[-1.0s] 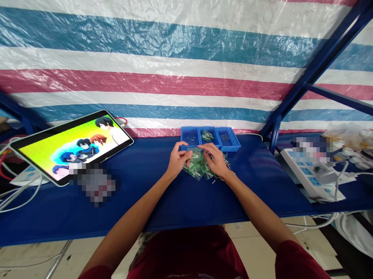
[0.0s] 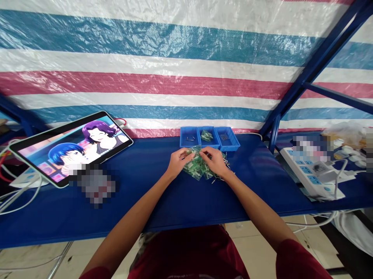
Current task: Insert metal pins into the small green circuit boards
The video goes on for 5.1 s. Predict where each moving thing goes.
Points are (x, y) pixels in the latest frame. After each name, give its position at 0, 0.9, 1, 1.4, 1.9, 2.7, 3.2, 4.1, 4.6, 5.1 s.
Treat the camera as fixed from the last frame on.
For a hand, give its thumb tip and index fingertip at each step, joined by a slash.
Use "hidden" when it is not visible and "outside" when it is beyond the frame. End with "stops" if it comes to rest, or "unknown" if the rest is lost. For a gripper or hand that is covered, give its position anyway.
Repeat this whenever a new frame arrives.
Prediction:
small green circuit board: (196, 150) (195, 153) (197, 153) (197, 153) (194, 151) (206, 138) hidden hidden hidden hidden
left hand: (194, 155)/(192, 155) (192, 150)/(194, 151) (194, 153)/(195, 153) (193, 154)/(192, 153) (191, 150)/(190, 150) (192, 155)/(193, 153) (191, 154)/(193, 154) (194, 155)/(189, 146) (192, 152)/(188, 148) (195, 156)/(193, 159)
right hand: (201, 152)/(199, 156) (202, 152)/(199, 153) (202, 151)/(200, 153) (200, 153)/(198, 153) (201, 155)/(195, 152) (210, 144)/(211, 135) (200, 153)/(198, 147) (198, 155)/(206, 162) (203, 154)/(196, 147) (202, 152)/(199, 152)

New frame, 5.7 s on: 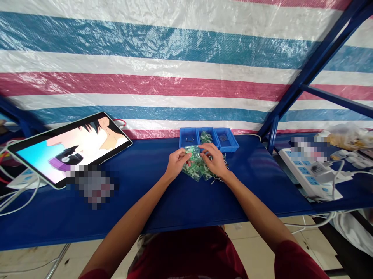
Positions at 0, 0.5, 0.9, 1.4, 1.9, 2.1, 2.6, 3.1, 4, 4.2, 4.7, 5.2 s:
left hand: (193, 154)/(186, 160) (190, 152)/(188, 162) (193, 155)/(191, 155) (191, 152)/(192, 155) (193, 153)/(188, 144) (192, 152)/(191, 149) (193, 155)/(192, 152) (192, 153)/(189, 149) (194, 155)/(190, 145) (193, 154)/(188, 147) (194, 156)/(193, 152) (193, 154)/(189, 152)

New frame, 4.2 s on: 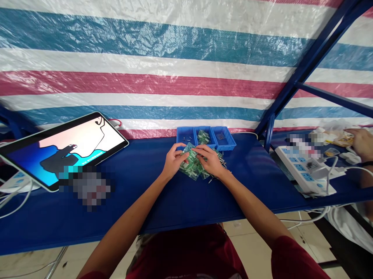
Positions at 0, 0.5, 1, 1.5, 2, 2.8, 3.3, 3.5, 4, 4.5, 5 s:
small green circuit board: (190, 150) (191, 153) (189, 154) (191, 155) (191, 153) (194, 153) (191, 151) (191, 150) (192, 153) (190, 153) (197, 146)
left hand: (190, 153)/(186, 147) (192, 155)/(190, 152) (190, 154)/(186, 151) (188, 152)/(190, 154) (188, 155)/(191, 146) (191, 156)/(190, 154) (189, 153)/(184, 146) (189, 152)/(185, 150) (191, 156)/(189, 155) (188, 152)/(185, 149) (183, 147)/(185, 154)
right hand: (199, 155)/(190, 150) (197, 153)/(195, 153) (200, 155)/(192, 149) (197, 154)/(194, 153) (199, 153)/(195, 151) (200, 151)/(198, 151) (202, 151)/(195, 147) (199, 153)/(193, 148) (197, 153)/(195, 152) (200, 157)/(190, 151) (201, 149)/(203, 150)

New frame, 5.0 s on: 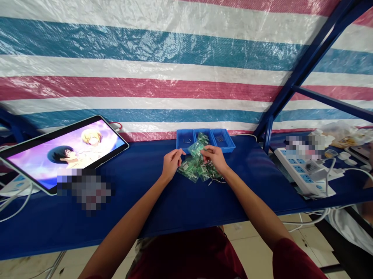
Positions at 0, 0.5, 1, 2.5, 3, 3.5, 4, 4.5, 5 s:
small green circuit board: (197, 148) (202, 140) hidden hidden hidden hidden hidden hidden hidden
small green circuit board: hidden hidden (189, 163) (193, 155) (189, 155) (193, 154) (192, 154) (190, 153) (192, 157)
left hand: (182, 150)/(185, 157) (193, 166)/(190, 161) (187, 158)/(190, 158) (190, 156)/(189, 155) (187, 153)/(183, 152) (189, 156)/(188, 154) (187, 154)/(189, 153) (189, 155)/(184, 149) (191, 158)/(190, 156)
right hand: (200, 151)/(203, 152) (203, 150)/(201, 147) (201, 151)/(199, 151) (198, 154)/(196, 155) (198, 156)/(193, 153) (201, 153)/(196, 150) (198, 154)/(195, 155) (202, 154)/(193, 148) (197, 155)/(196, 157)

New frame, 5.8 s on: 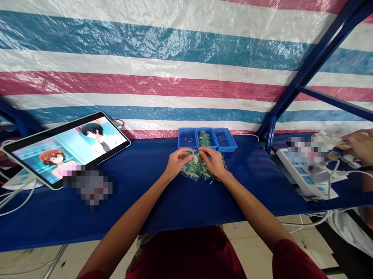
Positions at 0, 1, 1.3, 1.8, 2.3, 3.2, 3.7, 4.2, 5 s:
small green circuit board: (196, 153) (204, 139) hidden hidden hidden hidden hidden hidden hidden
thin metal pin strip: hidden hidden hidden (203, 163) (201, 155) (195, 154) stops
left hand: (193, 156)/(190, 152) (190, 159)/(190, 157) (194, 162)/(193, 162) (193, 161)/(193, 162) (192, 160)/(193, 162) (192, 155)/(192, 156) (189, 153)/(191, 157) stops
right hand: (201, 153)/(196, 151) (206, 149)/(204, 146) (206, 163)/(208, 162) (205, 165)/(204, 166) (202, 155)/(201, 156) (200, 152)/(201, 153) (198, 155)/(198, 156) stops

